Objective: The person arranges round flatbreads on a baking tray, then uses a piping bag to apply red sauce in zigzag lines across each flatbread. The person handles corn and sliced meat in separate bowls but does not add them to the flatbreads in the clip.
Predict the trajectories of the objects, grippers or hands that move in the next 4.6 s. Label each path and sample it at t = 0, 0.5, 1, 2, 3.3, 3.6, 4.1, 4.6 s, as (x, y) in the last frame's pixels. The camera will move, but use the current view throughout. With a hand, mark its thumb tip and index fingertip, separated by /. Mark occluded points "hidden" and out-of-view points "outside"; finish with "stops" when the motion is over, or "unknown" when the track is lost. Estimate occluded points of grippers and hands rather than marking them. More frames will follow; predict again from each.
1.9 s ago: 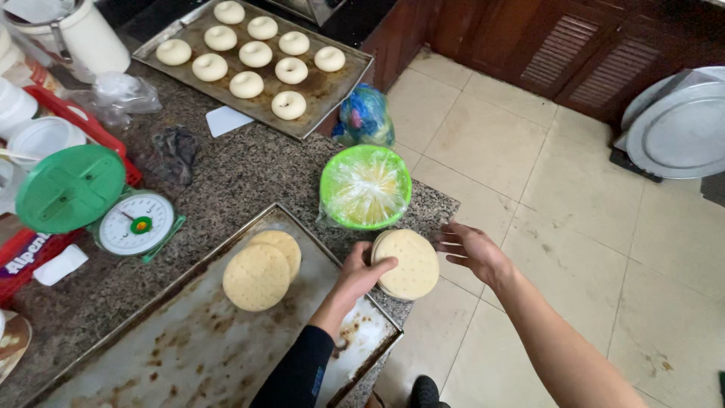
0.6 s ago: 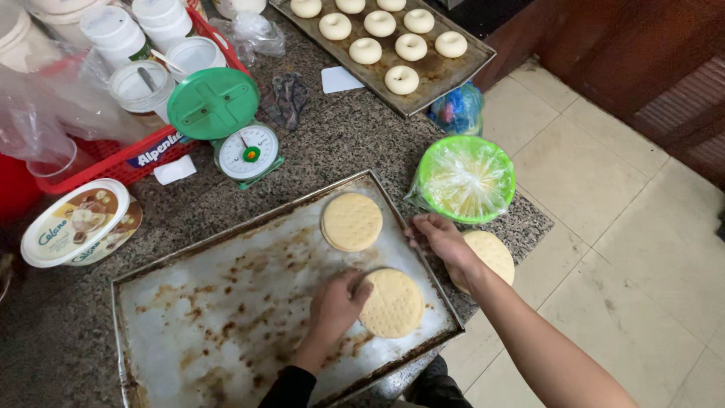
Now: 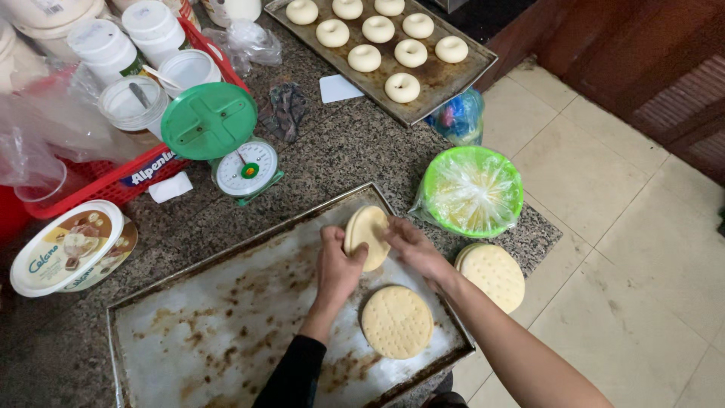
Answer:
round pricked flatbread: (370, 238) (396, 242) (428, 231) (300, 246) stops
round pricked flatbread: (352, 232) (371, 235) (358, 220) stops
round pricked flatbread: (398, 322) (398, 322) (398, 322) (398, 322) (384, 286) (393, 285) (462, 235) (463, 252)
round pricked flatbread: hidden hidden hidden hidden (370, 292) (354, 285) (391, 277) (395, 276)
left hand: (367, 244)/(344, 231) (369, 253)/(358, 230) (336, 229)/(334, 223) (274, 252)/(271, 243) (390, 307)/(363, 260) (350, 298)/(341, 271) (373, 293)/(370, 281) (374, 296)/(369, 277)
right hand: (385, 233)/(388, 220) (404, 230)/(400, 211) (447, 222)/(445, 206) (382, 240)/(373, 241) (376, 288)/(380, 255) (397, 285)/(396, 257) (487, 237)/(481, 228) (489, 253)/(483, 246)

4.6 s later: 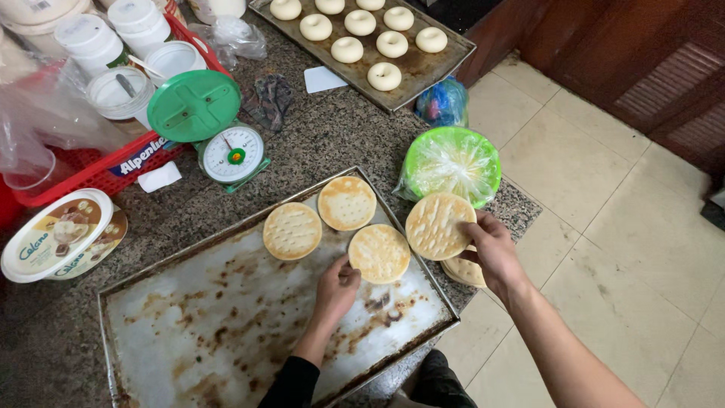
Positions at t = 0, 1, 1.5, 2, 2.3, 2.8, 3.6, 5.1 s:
round pricked flatbread: (441, 226) (316, 277) (313, 280) stops
round pricked flatbread: (467, 265) (467, 265) (467, 265) (467, 265) (468, 256) (439, 290) (368, 322) (379, 346)
round pricked flatbread: hidden hidden hidden hidden hidden hidden (411, 262) (335, 322)
left hand: (359, 273)/(355, 257) (292, 291)/(279, 278) (335, 312)/(322, 284) (362, 304)/(349, 278) (416, 295)/(407, 267) (440, 319)/(418, 283) (343, 333)/(336, 316) (303, 339)/(299, 318)
right hand: (464, 223)/(459, 218) (398, 244)/(389, 242) (418, 246)/(406, 247) (489, 234)/(494, 226) (469, 260)/(492, 253) (429, 278)/(442, 259) (442, 261)/(432, 252) (360, 319)/(353, 311)

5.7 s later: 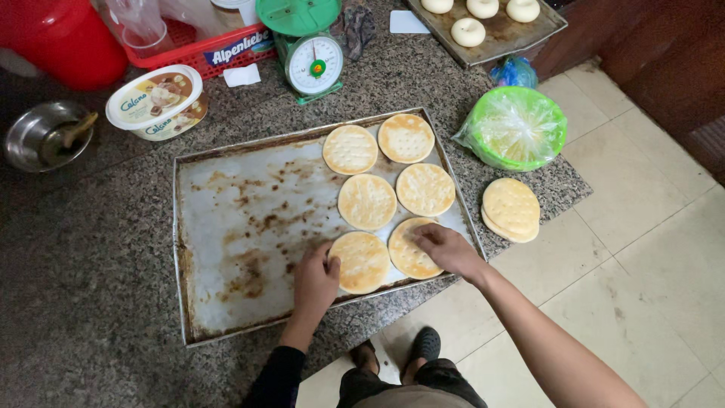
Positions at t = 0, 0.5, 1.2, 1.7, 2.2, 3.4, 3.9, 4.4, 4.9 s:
round pricked flatbread: (511, 209) (511, 209) (511, 209) (518, 199) (512, 191) (305, 187) (303, 174) stops
round pricked flatbread: hidden hidden hidden (532, 209) (536, 204) (412, 177) (402, 178) (349, 194) (289, 233)
left hand: (338, 259)/(333, 244) (338, 258)/(330, 245) (423, 223)/(415, 201) (536, 214)/(525, 185) (543, 209)/(522, 167) (285, 190)/(271, 175) (312, 190)/(307, 166) (315, 198)/(309, 185) (259, 233)/(257, 221)
right hand: (416, 239)/(416, 234) (422, 241)/(423, 236) (539, 218)/(548, 230) (542, 201)/(541, 206) (545, 199)/(542, 199) (435, 159)/(427, 165) (424, 162)/(416, 167) (368, 175)/(365, 179) (337, 245)/(329, 223)

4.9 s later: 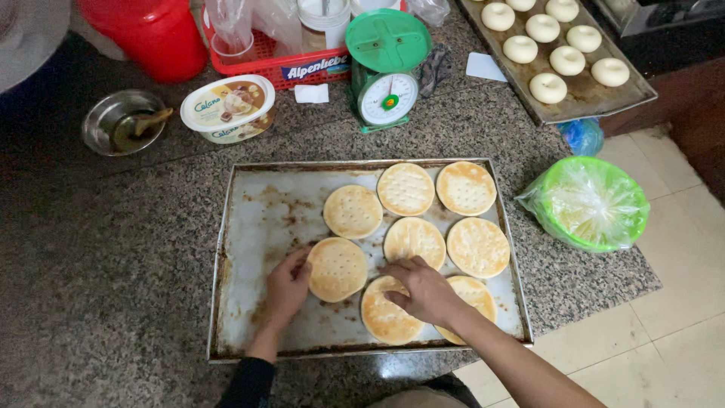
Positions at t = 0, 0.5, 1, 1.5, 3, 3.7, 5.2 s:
round pricked flatbread: (392, 309) (393, 310) (407, 305) stops
round pricked flatbread: (336, 269) (344, 270) (348, 267) (341, 261) hidden hidden (343, 244)
piping bag of red sauce: (230, 25) (230, 25) (230, 25) (230, 25) (230, 25) outside (298, 54)
clear plastic cup: (236, 50) (236, 50) (236, 50) (236, 50) (236, 50) (236, 50) (307, 80)
left hand: (308, 263)/(307, 249) (326, 271)/(314, 249) (361, 303)/(359, 275) (367, 301)/(361, 279) (278, 37)/(272, 24) (224, 7)/(219, 9) (304, 40)/(293, 44)
right hand: (389, 297)/(384, 272) (396, 308)/(386, 275) (442, 281)/(442, 262) (494, 269)/(489, 253) (397, 44)/(393, 42) (371, 55)/(363, 63) (312, 85)/(319, 55)

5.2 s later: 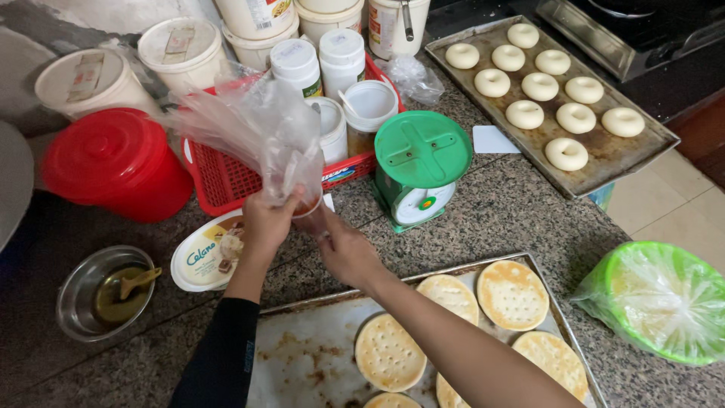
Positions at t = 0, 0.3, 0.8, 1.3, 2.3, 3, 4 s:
piping bag of red sauce: (292, 181) (302, 180) (286, 128) (435, 225) (535, 305) (483, 337) (457, 330)
clear plastic cup: (309, 215) (313, 224) (319, 213) (332, 227) stops
left hand: (304, 191)/(292, 192) (310, 193)/(300, 194) (289, 134)/(289, 142) (503, 295)/(483, 241) outside/(703, 370) (605, 354)/(650, 356) (500, 311)/(535, 364)
right hand: (322, 240)/(324, 202) (317, 241)/(326, 199) (330, 249)/(351, 202) (461, 263)/(465, 213) outside/(700, 380) outside/(607, 374) outside/(630, 397)

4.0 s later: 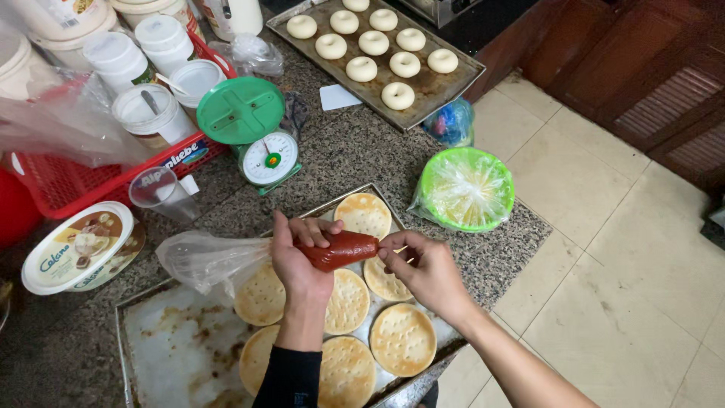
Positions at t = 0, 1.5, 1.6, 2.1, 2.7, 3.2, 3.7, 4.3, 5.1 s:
piping bag of red sauce: (297, 250) (304, 215) (310, 209) (332, 195) (314, 190) (299, 196) (298, 212) (274, 234) (232, 244)
left hand: (275, 214)/(302, 243) (281, 190)/(316, 209) (292, 182)/(326, 202) (328, 174)/(354, 198) (306, 166)/(332, 188) (294, 174)/(319, 197) (294, 185)/(315, 212) (251, 215)/(281, 218) (229, 219)/(259, 242)
right hand: (383, 256)/(383, 248) (427, 219)/(419, 227) (429, 220)/(422, 227) (456, 189)/(445, 193) (447, 190)/(436, 192) (437, 192)/(427, 196) (423, 197)/(412, 201) (414, 200)/(404, 204) (371, 204)/(362, 210)

